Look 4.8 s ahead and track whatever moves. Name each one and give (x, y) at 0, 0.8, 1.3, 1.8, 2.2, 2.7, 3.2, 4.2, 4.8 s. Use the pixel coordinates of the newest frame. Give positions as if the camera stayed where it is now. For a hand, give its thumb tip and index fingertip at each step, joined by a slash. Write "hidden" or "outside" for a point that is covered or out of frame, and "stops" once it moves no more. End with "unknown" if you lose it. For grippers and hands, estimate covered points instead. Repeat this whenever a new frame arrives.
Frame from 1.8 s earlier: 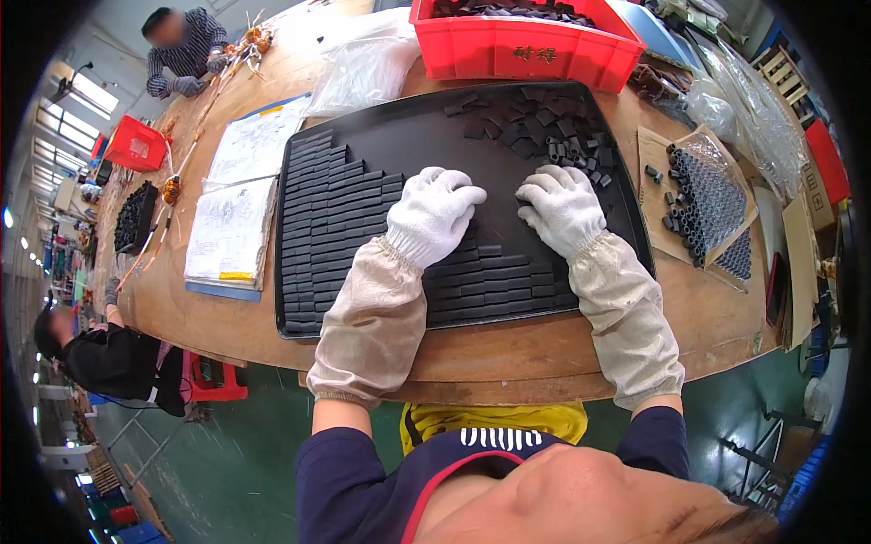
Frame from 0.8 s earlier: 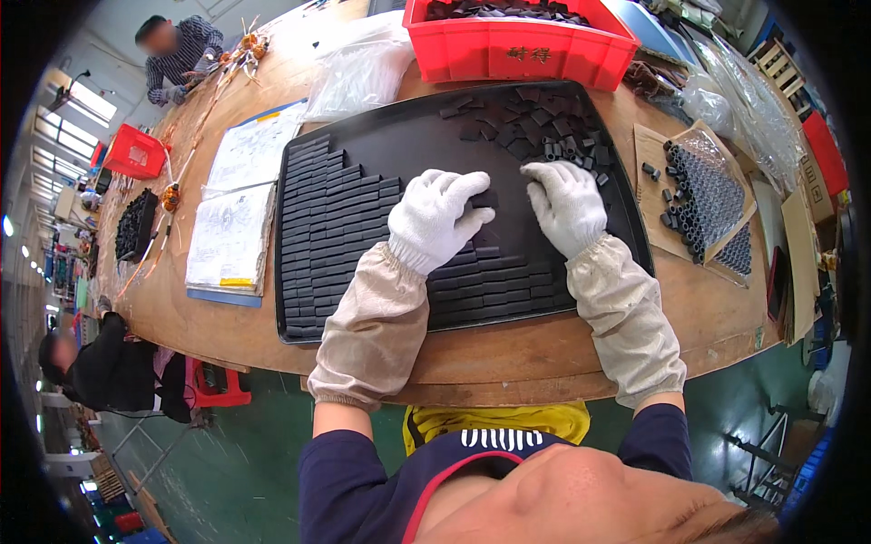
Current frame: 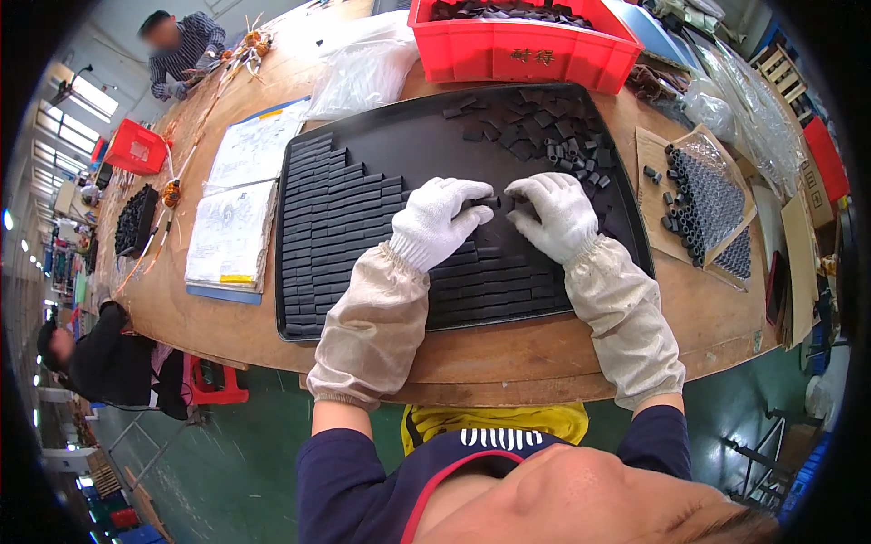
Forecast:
black rubber sleeve: (486, 203) (485, 210) (485, 203) (466, 211) hidden hidden hidden hidden hidden
left hand: (484, 214)/(485, 193) (490, 221)/(490, 200) (475, 211)/(478, 191) (452, 211)/(457, 198) (453, 219)/(479, 222) (452, 215)/(479, 213) (451, 218)/(475, 220) (453, 208)/(479, 202) (513, 159)/(499, 101)
right hand: (518, 215)/(516, 193) (510, 219)/(513, 205) (511, 219)/(504, 205) (518, 204)/(514, 190) (527, 196)/(524, 182) (569, 162)/(565, 149) (596, 150)/(593, 138) (566, 165)/(567, 150) (552, 162)/(559, 149)

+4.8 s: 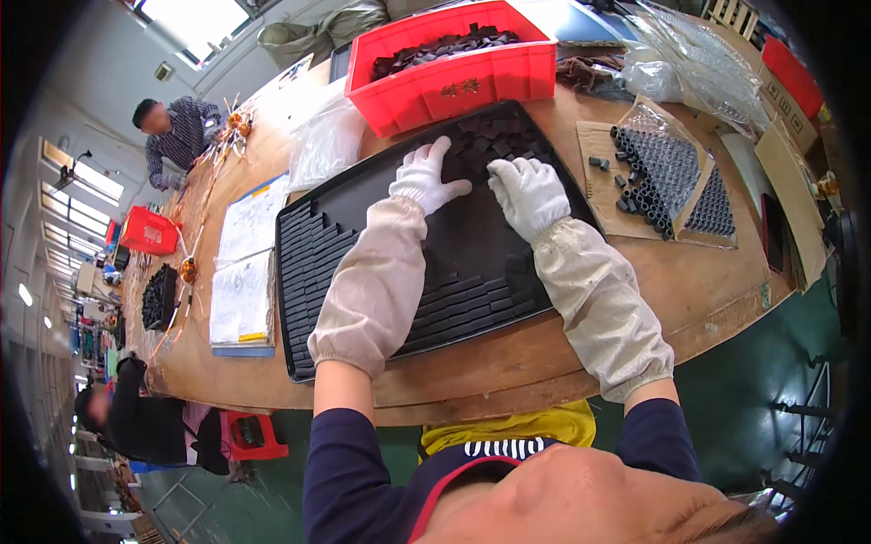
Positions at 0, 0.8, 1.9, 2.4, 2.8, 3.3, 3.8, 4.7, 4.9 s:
handful of flat black rubber sleeves: hidden (422, 175) (444, 233) hidden hidden hidden hidden hidden hidden
black rubber sleeve: hidden hidden (470, 198) (468, 205) (466, 210) (462, 214) (460, 215) (321, 210) (321, 212)
left hand: (466, 188)/(442, 139) (417, 167)/(427, 163) (437, 210)/(451, 204) (463, 213)/(471, 207) (469, 218)/(472, 209) (464, 220)/(466, 210) (461, 220)/(466, 211) (322, 212)/(320, 204) (313, 209)/(307, 208)
right hand: (493, 183)/(496, 169) (484, 190)/(487, 173) (489, 200)/(477, 187) (485, 203)/(471, 195) (480, 207)/(467, 198) (478, 207)/(469, 194) (475, 219)/(470, 207) (470, 223)/(463, 210) (467, 224)/(461, 212)

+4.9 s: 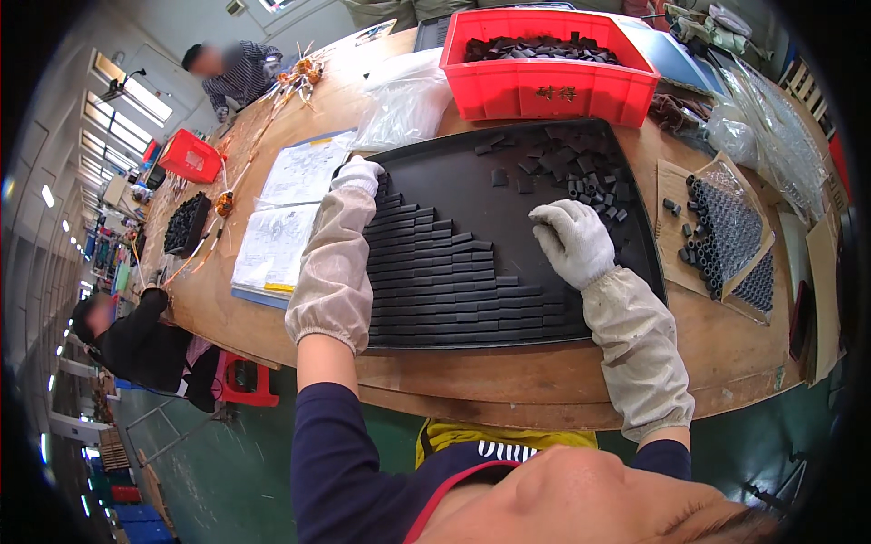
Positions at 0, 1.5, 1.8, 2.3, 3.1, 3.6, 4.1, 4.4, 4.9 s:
black rubber sleeve: hidden hidden (533, 213) (537, 216) (535, 217) (538, 221) (536, 221) (509, 199) (394, 185)
left hand: (372, 171)/(366, 169) (537, 229)/(539, 226) (524, 215)/(532, 212) (529, 220)/(537, 216) (528, 220)/(533, 215) (534, 227)/(536, 221) (533, 228)/(537, 221) (506, 207)/(508, 198) (394, 188)/(392, 179)
right hand: (539, 230)/(538, 217) (551, 237)/(540, 224) (592, 194)/(593, 184) (599, 209)/(603, 194) (557, 220)/(556, 202) (555, 217)/(552, 202) (549, 235)/(547, 219) (551, 228)/(549, 207) (548, 226)/(545, 204)

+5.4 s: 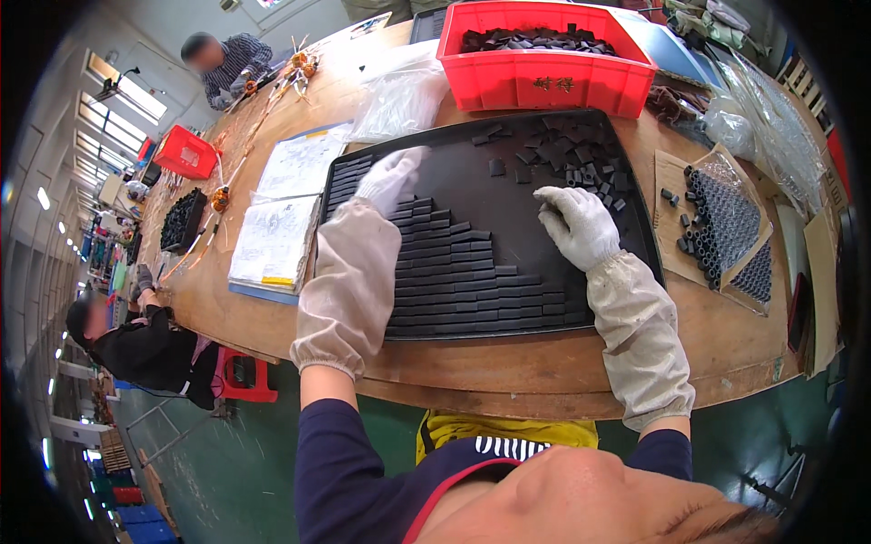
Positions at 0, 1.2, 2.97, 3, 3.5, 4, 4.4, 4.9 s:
black rubber sleeve: hidden (522, 228) (539, 205) (541, 205) (540, 209) (419, 174) (401, 184) (394, 180)
left hand: (413, 153)/(424, 155) (500, 179)/(547, 192) (532, 206)/(536, 206) (533, 207)/(537, 206) (537, 212)/(538, 208) (416, 180)/(410, 170) (393, 193)/(395, 182) (391, 177)/(369, 184)
right hand: (546, 215)/(542, 196) (538, 232)/(530, 212) (572, 198)/(572, 190) (565, 203)/(565, 195) (558, 213)/(554, 201) (552, 213)/(548, 200) stops

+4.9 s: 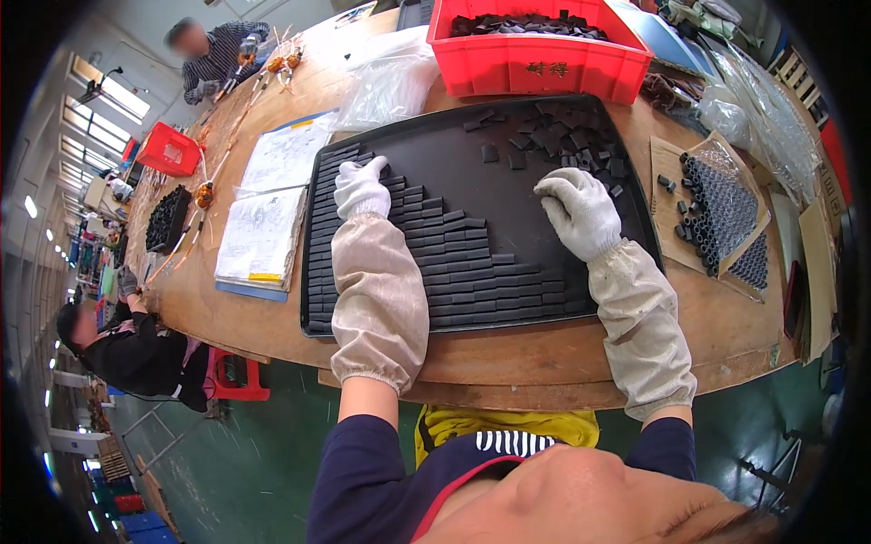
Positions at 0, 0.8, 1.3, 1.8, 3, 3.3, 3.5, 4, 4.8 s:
black rubber sleeve: hidden (518, 210) (533, 205) (527, 200) (507, 188) (436, 192) (439, 191) hidden hidden
left hand: (381, 165)/(359, 173) (491, 168)/(538, 184) (523, 207)/(533, 208) (516, 198)/(526, 202) (503, 199)/(505, 183) (429, 195)/(431, 184) (427, 189)/(437, 182) (425, 188)/(429, 184) (431, 192)/(444, 189)
right hand: (547, 200)/(544, 191) (532, 221)/(529, 191) (542, 211)/(540, 198) (606, 193)/(613, 177) (541, 206)/(541, 195) (544, 201)/(548, 192) (540, 205)/(544, 197) (532, 218)/(537, 212) (532, 221)/(537, 213)

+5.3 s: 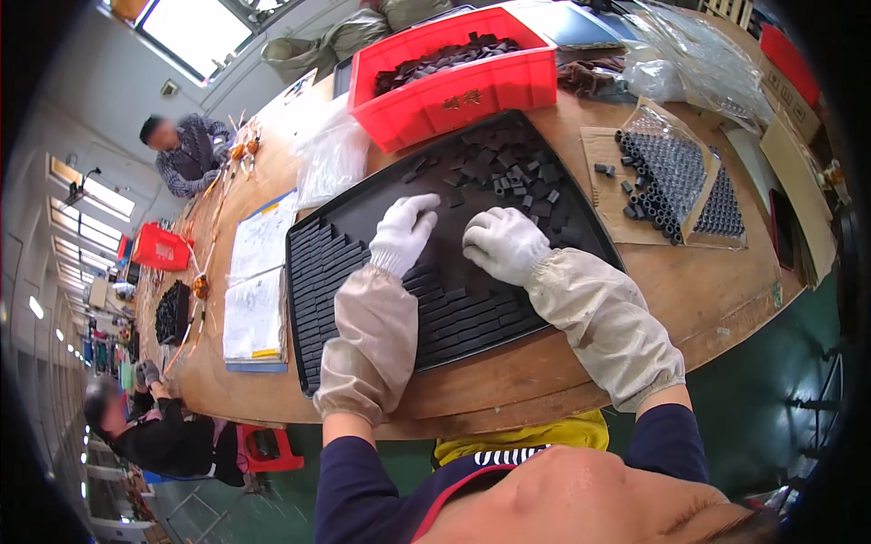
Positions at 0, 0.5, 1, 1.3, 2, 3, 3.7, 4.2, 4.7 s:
handful of flat black rubber sleeves: hidden hidden (465, 145) (447, 170) (444, 240) (455, 246) hidden hidden hidden
left hand: (428, 217)/(432, 200) (484, 189)/(485, 130) (471, 152)/(468, 137) (452, 155)/(457, 149) (427, 221)/(449, 214) (441, 220)/(467, 218) (462, 229)/(472, 234) (470, 239)/(477, 233) (462, 238)/(467, 239)
right hand: (470, 254)/(472, 245) (470, 257)/(471, 248) (468, 258)/(470, 249) (469, 248)/(472, 238) (483, 225)/(484, 213) (485, 244)/(478, 234) (487, 225)/(480, 219) (483, 237)/(473, 232) (532, 181)/(542, 172)

